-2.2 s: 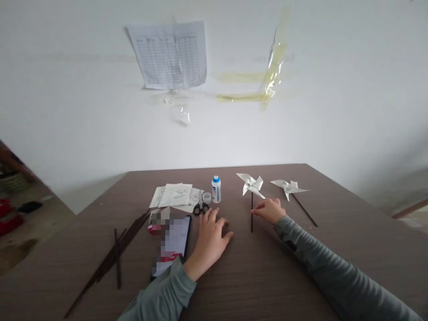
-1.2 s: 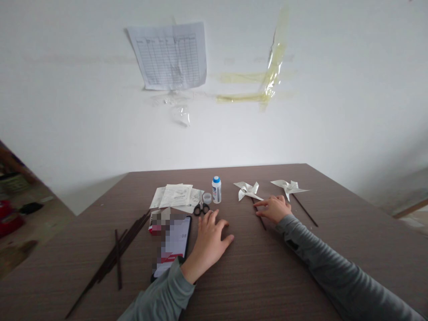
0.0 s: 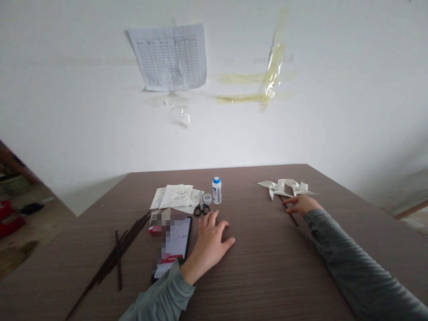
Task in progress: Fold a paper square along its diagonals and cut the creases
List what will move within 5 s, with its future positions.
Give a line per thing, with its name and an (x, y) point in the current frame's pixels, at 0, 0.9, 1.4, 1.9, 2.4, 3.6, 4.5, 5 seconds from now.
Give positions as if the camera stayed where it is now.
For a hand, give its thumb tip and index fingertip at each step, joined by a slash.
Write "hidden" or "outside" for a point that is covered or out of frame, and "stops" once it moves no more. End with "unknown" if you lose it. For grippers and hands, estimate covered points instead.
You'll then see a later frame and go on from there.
white paper pinwheel on brown stick: (276, 190) (282, 189) (286, 188) stops
white paper pinwheel on brown stick: (300, 190) (306, 188) stops
printed white paper square: (178, 194) (178, 194) (178, 194) (178, 194) (182, 192) (185, 193) (202, 196) (216, 212)
left hand: (230, 240)/(229, 229) (228, 242)/(229, 229) (229, 242)/(229, 227) (231, 240)/(232, 222) (189, 204)/(191, 200) (185, 198)/(187, 200) (202, 202)/(206, 206) (222, 228)/(229, 233)

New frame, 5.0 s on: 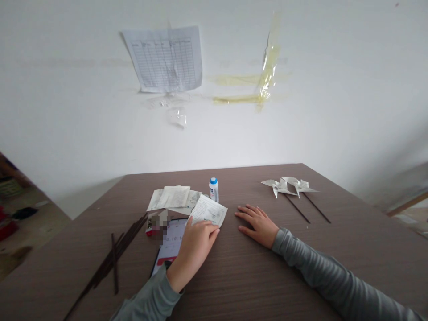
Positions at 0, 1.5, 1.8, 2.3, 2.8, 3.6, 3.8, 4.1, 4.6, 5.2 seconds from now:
printed white paper square: (209, 213) (227, 224) (227, 224) (226, 225) (226, 225) (227, 225) (226, 225) (226, 225) (227, 223) (227, 220)
left hand: (214, 229)/(222, 233) (224, 243)/(218, 220) (225, 243)/(219, 217) (227, 243)/(224, 220) (226, 243)/(220, 219) (225, 243)/(219, 219) (225, 243)/(221, 222) (224, 242)/(220, 223) (221, 234)/(220, 227) (210, 225)/(215, 226)
right hand: (237, 228)/(232, 215) (236, 230)/(233, 209) (239, 228)/(234, 208) (230, 237)/(218, 221) (234, 236)/(228, 213) (233, 236)/(228, 211) (234, 236)/(227, 221) (237, 239)/(228, 222) (236, 230)/(231, 224) (237, 219)/(238, 226)

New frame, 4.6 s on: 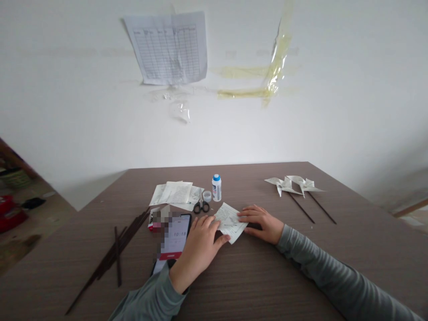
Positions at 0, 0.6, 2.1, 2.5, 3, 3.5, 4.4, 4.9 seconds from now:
left hand: (224, 233)/(223, 226) (213, 224)/(218, 224) (214, 224)/(220, 228) (214, 224)/(220, 229) (218, 222)/(225, 225) (220, 224)/(225, 225) stops
right hand: (240, 230)/(234, 223) (241, 218)/(242, 225) (243, 218)/(237, 218) (242, 218)/(236, 218) (242, 219)/(235, 218) (240, 219)/(238, 220) (239, 224)/(242, 213) (255, 222)/(253, 209)

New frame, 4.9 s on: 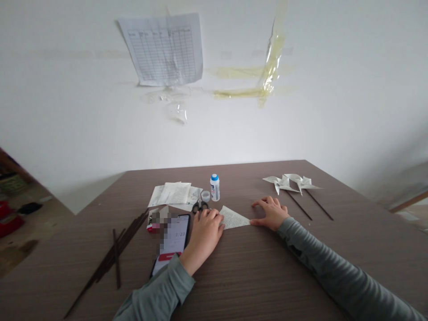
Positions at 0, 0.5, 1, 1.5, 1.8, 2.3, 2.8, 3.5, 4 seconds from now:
left hand: (218, 224)/(223, 222) (221, 225)/(225, 224) (228, 225)/(226, 224) (217, 227)/(224, 221) (208, 228)/(218, 220) (201, 229)/(211, 215) (220, 228)/(223, 224) (222, 229)/(223, 223) (209, 231)/(218, 223)
right hand: (253, 220)/(251, 208) (257, 224)/(248, 207) (236, 226)/(235, 220) (235, 228)/(230, 217) (235, 228)/(231, 216) (237, 228)/(232, 216) (234, 229)/(229, 217) (236, 229)/(232, 217) (250, 226)/(243, 219)

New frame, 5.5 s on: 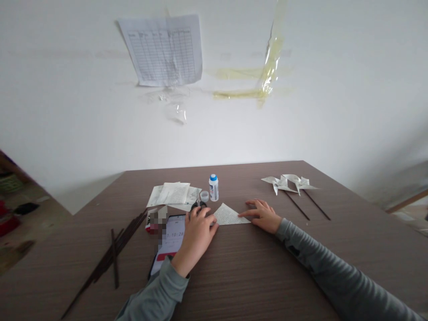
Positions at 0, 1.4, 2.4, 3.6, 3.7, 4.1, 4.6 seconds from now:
left hand: (212, 223)/(217, 224) (209, 227)/(215, 214) (195, 227)/(208, 210) (213, 228)/(215, 215) (211, 228)/(214, 216) (205, 229)/(212, 218) (196, 231)/(206, 217)
right hand: (250, 223)/(237, 216) (241, 225)/(239, 215) (253, 224)/(239, 212) (231, 228)/(229, 216) (234, 227)/(231, 215) (246, 226)/(239, 213) (253, 224)/(242, 212)

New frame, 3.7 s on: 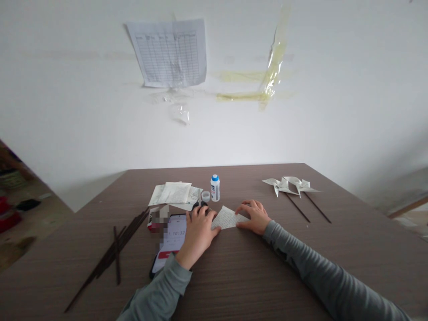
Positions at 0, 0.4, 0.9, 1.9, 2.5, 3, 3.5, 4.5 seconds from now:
left hand: (214, 227)/(216, 215) (207, 227)/(214, 216) (199, 229)/(208, 216) (209, 228)/(215, 220) stops
right hand: (236, 226)/(233, 215) (247, 225)/(240, 212) (254, 223)/(243, 212) (240, 222)/(235, 215) stops

